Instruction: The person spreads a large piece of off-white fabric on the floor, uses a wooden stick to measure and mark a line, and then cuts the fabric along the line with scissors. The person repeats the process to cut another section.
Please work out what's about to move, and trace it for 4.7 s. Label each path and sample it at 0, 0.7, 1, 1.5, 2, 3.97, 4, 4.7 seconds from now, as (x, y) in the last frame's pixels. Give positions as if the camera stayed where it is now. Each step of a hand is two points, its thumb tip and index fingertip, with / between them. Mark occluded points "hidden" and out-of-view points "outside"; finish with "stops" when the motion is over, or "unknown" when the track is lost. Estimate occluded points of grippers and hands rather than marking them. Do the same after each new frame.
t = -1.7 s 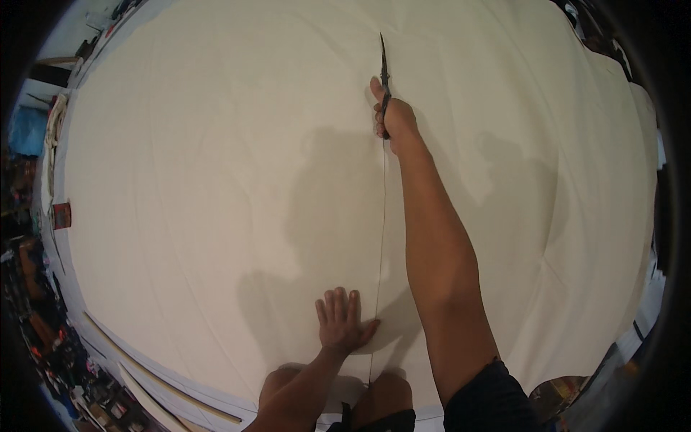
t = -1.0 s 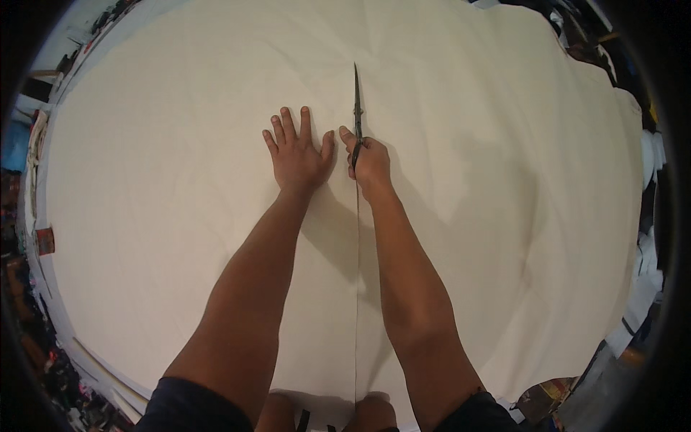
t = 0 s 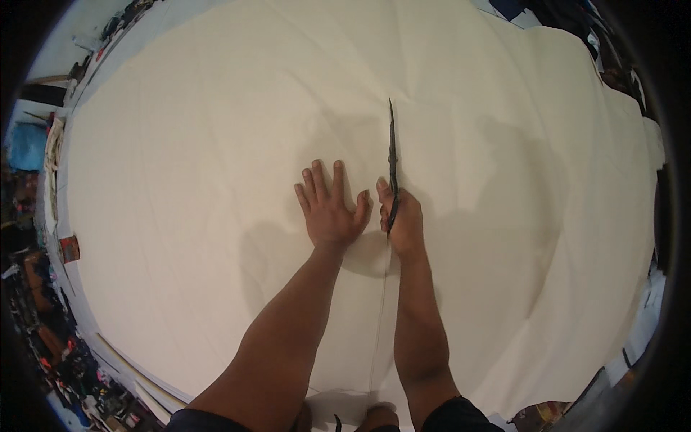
black tailor's scissors: (393, 162) (394, 139) (389, 139) (390, 101) (384, 68) outside outside (454, 331)
right hand: (379, 183)/(386, 205) (381, 157)/(386, 181) (374, 153)/(381, 178) (377, 119)/(384, 146) (374, 91)/(383, 119) (362, 11)/(374, 30) (364, 11)/(374, 30) (432, 338)/(454, 338)

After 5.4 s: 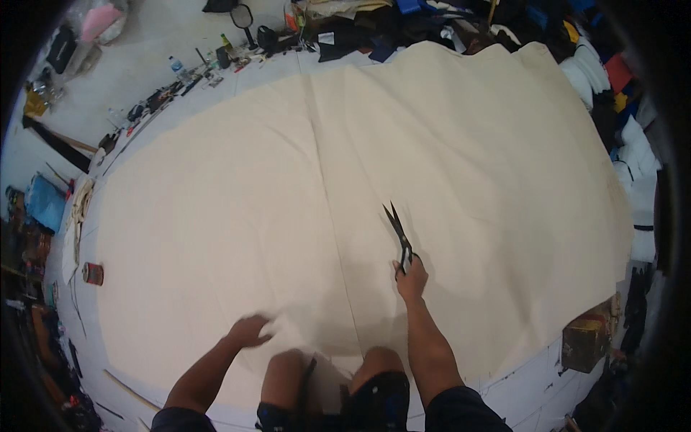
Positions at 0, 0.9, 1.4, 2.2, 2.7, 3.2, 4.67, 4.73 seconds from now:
black tailor's scissors: (403, 239) (428, 420) (424, 430) stops
long off-white fabric piece: (480, 189) (480, 189) (488, 250) (566, 150) (564, 102) (624, 164) hidden hidden
left hand: (270, 333)/(266, 316) (251, 424)/(239, 413) outside outside/(483, 412) outside/(529, 419) outside (58, 389)/(62, 390) (48, 374)/(51, 375)
right hand: (396, 266)/(415, 260) (409, 423)/(414, 422) (434, 359)/(445, 352) outside (525, 219)/(518, 228) unknown

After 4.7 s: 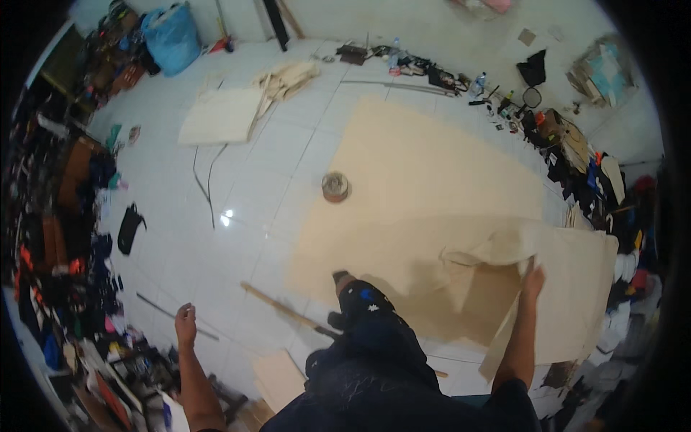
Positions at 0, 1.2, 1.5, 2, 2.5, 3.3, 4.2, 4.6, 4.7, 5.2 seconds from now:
long off-white fabric piece: (556, 283) (519, 123) (496, 103) (416, 162) (375, 186) (372, 154) (362, 127) (395, 162) (395, 164) (364, 114)
left hand: (191, 310)/(189, 307) (270, 68)/(268, 72) (281, 74)/(279, 77) (333, 165)/(329, 168) (370, 205)/(374, 219) (384, 156)/(395, 153) (377, 114)/(381, 116) (362, 130)/(366, 134) (373, 127)/(376, 122) (379, 97)/(380, 97)
right hand: (529, 258)/(527, 264) (590, 174)/(597, 194) (364, 242)/(366, 249) (350, 224)/(350, 230) (355, 244)/(350, 246) (327, 276)/(322, 280) (311, 273)/(313, 277) (311, 264)/(308, 269) (307, 265)/(304, 271) (300, 266)/(300, 272)

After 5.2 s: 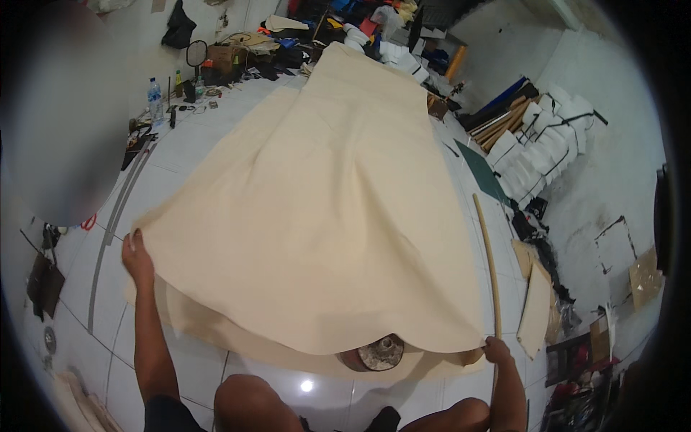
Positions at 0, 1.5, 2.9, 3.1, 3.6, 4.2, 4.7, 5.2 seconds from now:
long off-white fabric piece: (335, 211) (417, 181) (368, 198) (382, 214) (335, 213) (312, 233) (313, 287) (341, 280)
worn red tin can: (376, 353) (376, 353) (376, 353) (376, 353) (376, 353) (355, 349) (348, 403) (351, 401)
left hand: (123, 230)/(121, 231) (107, 152)/(109, 146) (145, 183)/(136, 176) (135, 221)/(126, 212) (168, 292)/(161, 291) (231, 321)/(234, 329) (235, 328)/(235, 335) (230, 327)/(232, 331)
right hand: (474, 343)/(477, 341) (539, 235)/(540, 233) (485, 291)/(486, 288) (487, 319)/(493, 310) (422, 361)/(427, 360) (363, 347)/(374, 335) (359, 411)/(366, 399) (362, 403)/(361, 394)

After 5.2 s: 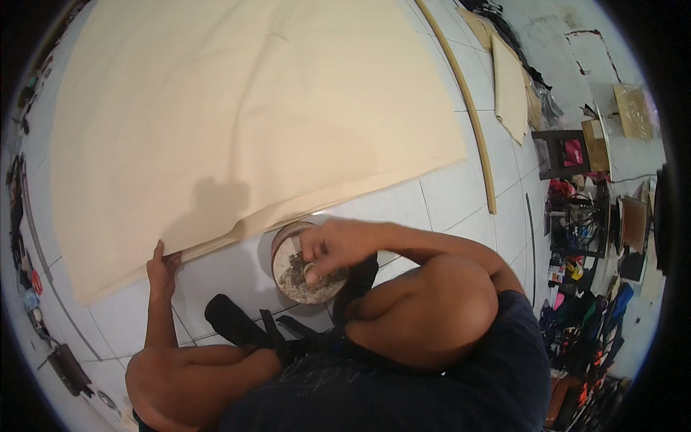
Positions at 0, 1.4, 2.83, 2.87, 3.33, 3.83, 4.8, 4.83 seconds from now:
long off-white fabric piece: (248, 108) (296, 67) (295, 69) (301, 75) (287, 78) (289, 75) (281, 104) (273, 112)
left hand: (160, 241)/(170, 241) (103, 265)/(108, 260) (93, 256)/(97, 251) (98, 257)/(103, 254) (113, 265)/(119, 265) (113, 269)/(118, 268) (123, 265)/(129, 260) (126, 262)/(130, 257)
right hand: (315, 266)/(313, 251) (449, 125)/(444, 132) (455, 132)/(456, 140) (449, 138)/(450, 146) (440, 159)/(438, 169) (439, 158)/(435, 169) (466, 156)/(468, 154) (471, 155)/(473, 153)

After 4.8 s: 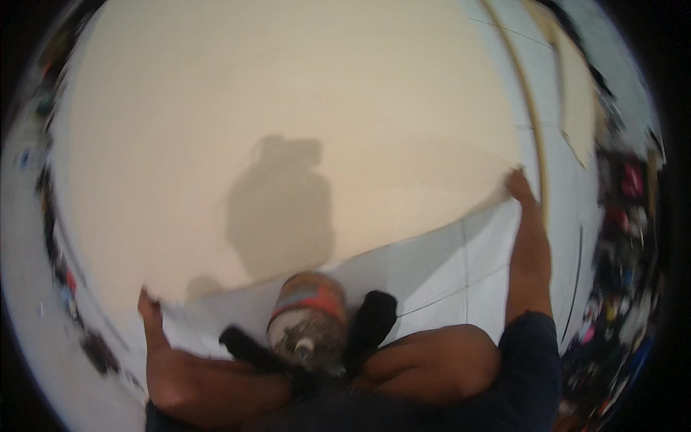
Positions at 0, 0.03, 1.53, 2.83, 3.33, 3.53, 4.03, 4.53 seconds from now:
long off-white fabric piece: (286, 130) (278, 140) (134, 181) (133, 192) (135, 190) (135, 189) (134, 191) (143, 184)
left hand: (138, 291)/(143, 285) (141, 288)/(145, 282) (111, 304)/(116, 304) (108, 309)/(116, 315) (111, 304)/(113, 313) (110, 304)/(113, 311) (104, 305)/(106, 306) (110, 306)/(114, 310)
right hand: (500, 180)/(502, 178) (506, 180)/(508, 177) (375, 226)/(379, 182) (377, 224)/(382, 180) (369, 224)/(379, 180) (369, 223)/(380, 179) (370, 223)/(382, 181) (365, 225)/(377, 181)

